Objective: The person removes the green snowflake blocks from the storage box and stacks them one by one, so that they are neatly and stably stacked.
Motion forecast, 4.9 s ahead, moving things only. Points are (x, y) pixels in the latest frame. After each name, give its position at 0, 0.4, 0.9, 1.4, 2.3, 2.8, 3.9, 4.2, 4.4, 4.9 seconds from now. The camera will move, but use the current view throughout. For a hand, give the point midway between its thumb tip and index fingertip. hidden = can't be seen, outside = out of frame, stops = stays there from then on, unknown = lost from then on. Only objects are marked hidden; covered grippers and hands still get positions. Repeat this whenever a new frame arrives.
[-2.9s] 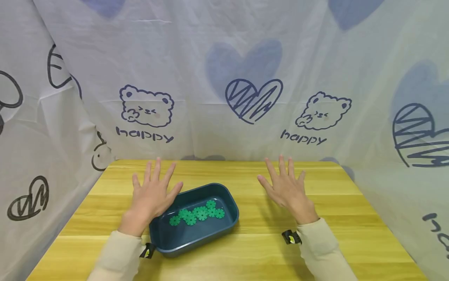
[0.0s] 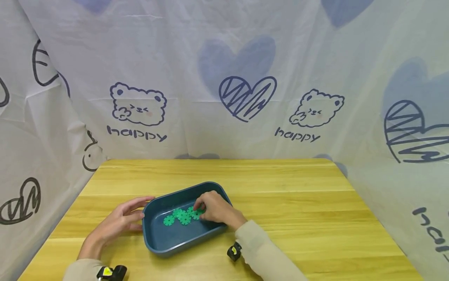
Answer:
green snowflake block: (196, 215) (196, 215) (196, 218) (197, 218) (198, 218) (207, 207) (248, 195) (256, 198) (259, 200) (264, 206)
right hand: (196, 210) (195, 211) (196, 212) (197, 213) (198, 213) (206, 204) (246, 193) (253, 195) (256, 197) (261, 203)

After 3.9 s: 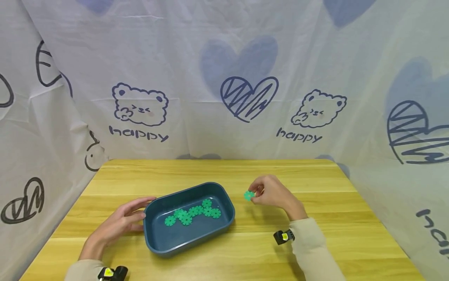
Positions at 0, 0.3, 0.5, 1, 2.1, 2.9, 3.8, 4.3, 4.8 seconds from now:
green snowflake block: (249, 195) (257, 199) (260, 201) (265, 207) stops
right hand: (248, 194) (254, 196) (258, 198) (263, 204) (263, 206) (263, 205) (234, 196) (218, 203) (215, 208)

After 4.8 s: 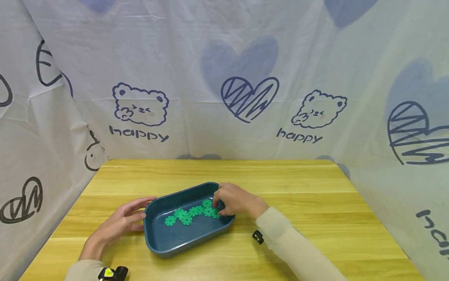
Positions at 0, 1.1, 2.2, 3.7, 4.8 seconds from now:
right hand: (215, 208) (212, 211) (208, 208) (207, 213) (206, 212)

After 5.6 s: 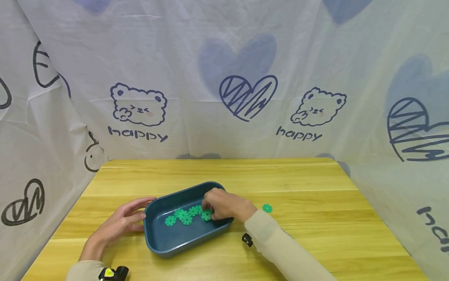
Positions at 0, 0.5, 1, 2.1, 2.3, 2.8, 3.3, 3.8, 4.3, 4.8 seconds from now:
green snowflake block: (209, 212) (213, 208) (225, 202) (263, 202) (265, 204) (267, 207) (286, 226) stops
right hand: (206, 210) (212, 204) (225, 199) (260, 200) (263, 202) (264, 204) (267, 205) (277, 216) (281, 222) (283, 222)

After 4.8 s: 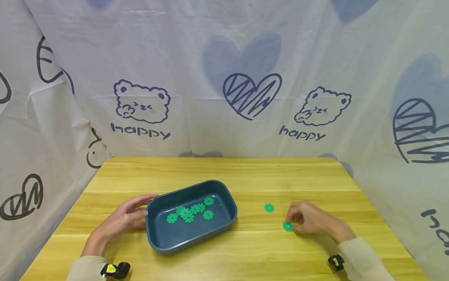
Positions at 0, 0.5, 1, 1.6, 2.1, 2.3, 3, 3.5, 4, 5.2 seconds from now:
green snowflake block: (288, 226) (288, 226) (288, 225) (283, 218) (272, 208) stops
right hand: (285, 222) (282, 223) (283, 222) (278, 216) (266, 206) (265, 205) (265, 205) (265, 206) (264, 205) (253, 198)

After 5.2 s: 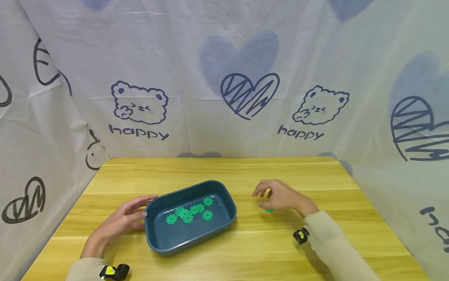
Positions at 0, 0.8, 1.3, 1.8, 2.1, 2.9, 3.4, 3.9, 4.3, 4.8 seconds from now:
green snowflake block: (207, 215) (207, 215) (207, 215) (207, 216) (208, 216) (208, 218) (205, 219) (207, 212) (219, 203) (240, 198)
right hand: (252, 198) (215, 203) (208, 210) (206, 213) (206, 213) (207, 214) (205, 214) (206, 209) (218, 201) (238, 196)

